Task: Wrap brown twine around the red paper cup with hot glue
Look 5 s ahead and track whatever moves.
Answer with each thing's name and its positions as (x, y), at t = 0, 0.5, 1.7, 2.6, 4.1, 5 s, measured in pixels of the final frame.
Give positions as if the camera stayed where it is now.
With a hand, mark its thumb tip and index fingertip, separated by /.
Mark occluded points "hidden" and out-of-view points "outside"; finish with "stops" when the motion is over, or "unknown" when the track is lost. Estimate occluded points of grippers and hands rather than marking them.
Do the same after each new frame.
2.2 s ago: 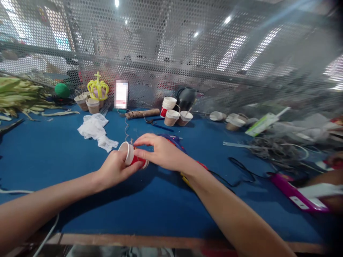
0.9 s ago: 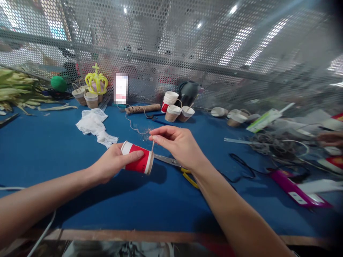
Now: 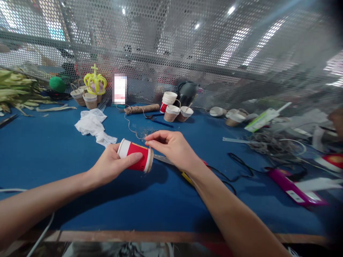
red paper cup: (136, 156) (136, 156) (131, 152) (134, 151) (133, 157) (130, 151)
blue hot glue gun: (168, 136) (168, 136) (168, 136) (168, 136) (168, 136) (172, 142)
brown twine strand: (143, 138) (143, 138) (130, 134) (131, 134) (125, 135) (124, 132)
left hand: (180, 156)/(177, 158) (181, 157)/(178, 158) (176, 147)/(177, 148) (178, 153)/(180, 152) (178, 155)/(175, 160) (174, 149)/(168, 155)
right hand: (184, 144)/(181, 143) (185, 143)/(183, 141) (186, 158)/(185, 161) (186, 154)/(185, 158) (192, 139)/(184, 139) (202, 153)/(201, 155)

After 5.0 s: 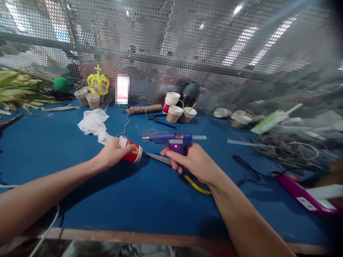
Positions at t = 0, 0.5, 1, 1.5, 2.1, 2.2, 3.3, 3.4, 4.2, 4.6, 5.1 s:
blue hot glue gun: (173, 141) (170, 154) (170, 155) (170, 156) (170, 157) (170, 158) (170, 157) (170, 158) (170, 159) (169, 157) (169, 154)
right hand: (203, 153)/(202, 156) (200, 163)/(207, 174) (202, 164)/(209, 174) (202, 165)/(207, 174) (202, 165)/(210, 175) (202, 166)/(210, 175) (204, 166)/(210, 175) (204, 165)/(209, 173) (204, 167)/(212, 175) (204, 164)/(207, 172) (200, 161)/(209, 173)

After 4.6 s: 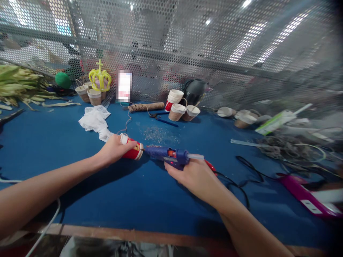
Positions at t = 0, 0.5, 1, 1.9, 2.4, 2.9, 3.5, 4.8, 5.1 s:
right hand: (206, 164)/(210, 172) (203, 161)/(212, 173) (204, 164)/(210, 174) (203, 162)/(212, 174) (203, 161)/(211, 174) (204, 163)/(212, 174) (205, 164)/(212, 175) (206, 165)/(213, 174) (205, 167)/(214, 178)

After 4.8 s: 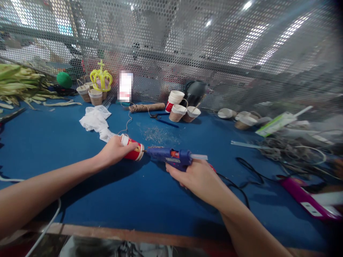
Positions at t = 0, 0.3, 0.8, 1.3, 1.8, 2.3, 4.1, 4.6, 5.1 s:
blue hot glue gun: (174, 156) (172, 159) (173, 155) (172, 151) (172, 151) (170, 149) (171, 149) (179, 133) (170, 129)
left hand: (176, 147)/(169, 152) (176, 147)/(169, 153) (176, 148)/(170, 153) (177, 148)/(169, 156) (177, 149)/(170, 156) (177, 149)/(171, 155) (177, 149)/(171, 156) (177, 146)/(174, 152) (180, 150)/(177, 154)
right hand: (207, 165)/(214, 175) (206, 168)/(215, 179) (206, 165)/(214, 174) (205, 161)/(215, 174) (205, 162)/(215, 175) (204, 160)/(214, 174) (205, 161)/(215, 174) (209, 146)/(215, 152) (207, 133)/(214, 139)

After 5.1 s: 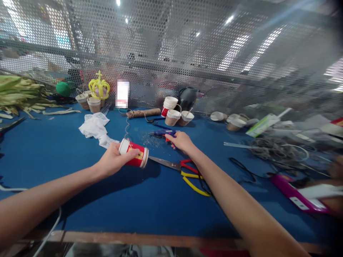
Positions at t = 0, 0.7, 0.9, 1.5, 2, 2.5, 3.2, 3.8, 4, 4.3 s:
red paper cup: (134, 153) (137, 159) (138, 160) (140, 161) (142, 160) (142, 161) (142, 161) (142, 161) (141, 159) (135, 153)
brown twine strand: (126, 132) (144, 139) (148, 135) (149, 140) (151, 139) (151, 138) (152, 137) (151, 140) (147, 142) (136, 138)
left hand: (178, 154)/(176, 158) (181, 159)/(178, 165) (181, 157)/(178, 163) (183, 163)/(182, 165) (183, 167)/(180, 170) (183, 170)/(177, 176) (182, 170)/(175, 176) (182, 172)/(177, 177) (181, 165)/(180, 166) (177, 149)/(177, 151)
right hand: (202, 137)/(209, 143) (182, 148)/(185, 150) (189, 145)/(187, 141) (188, 149)/(187, 148) (189, 149)/(187, 147) (190, 150)/(188, 148) (191, 149)/(189, 148) (189, 152)/(187, 150) (190, 149)/(184, 145) (189, 149)/(189, 157)

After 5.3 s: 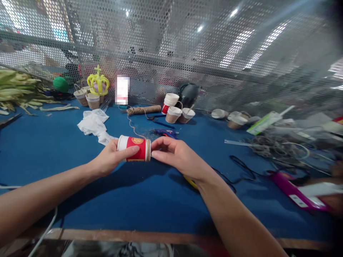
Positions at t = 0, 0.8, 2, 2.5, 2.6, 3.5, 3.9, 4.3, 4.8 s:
red paper cup: (135, 148) (141, 167) (139, 169) (138, 158) stops
blue hot glue gun: (167, 134) (167, 134) (167, 134) (170, 134) (169, 134) (187, 150) (183, 159) stops
brown twine strand: (140, 136) (139, 138) (129, 132) (126, 136) stops
left hand: (178, 150)/(180, 150) (183, 162)/(172, 177) (182, 158)/(180, 167) (177, 149)/(177, 163) (177, 149)/(177, 162) stops
right hand: (189, 153)/(188, 152) (178, 146)/(176, 144) (166, 147)/(162, 146) (213, 143)/(213, 143) (211, 146)/(211, 145) (212, 162)/(218, 170) (208, 169)/(220, 182) (209, 170)/(222, 183) (210, 170)/(224, 183)

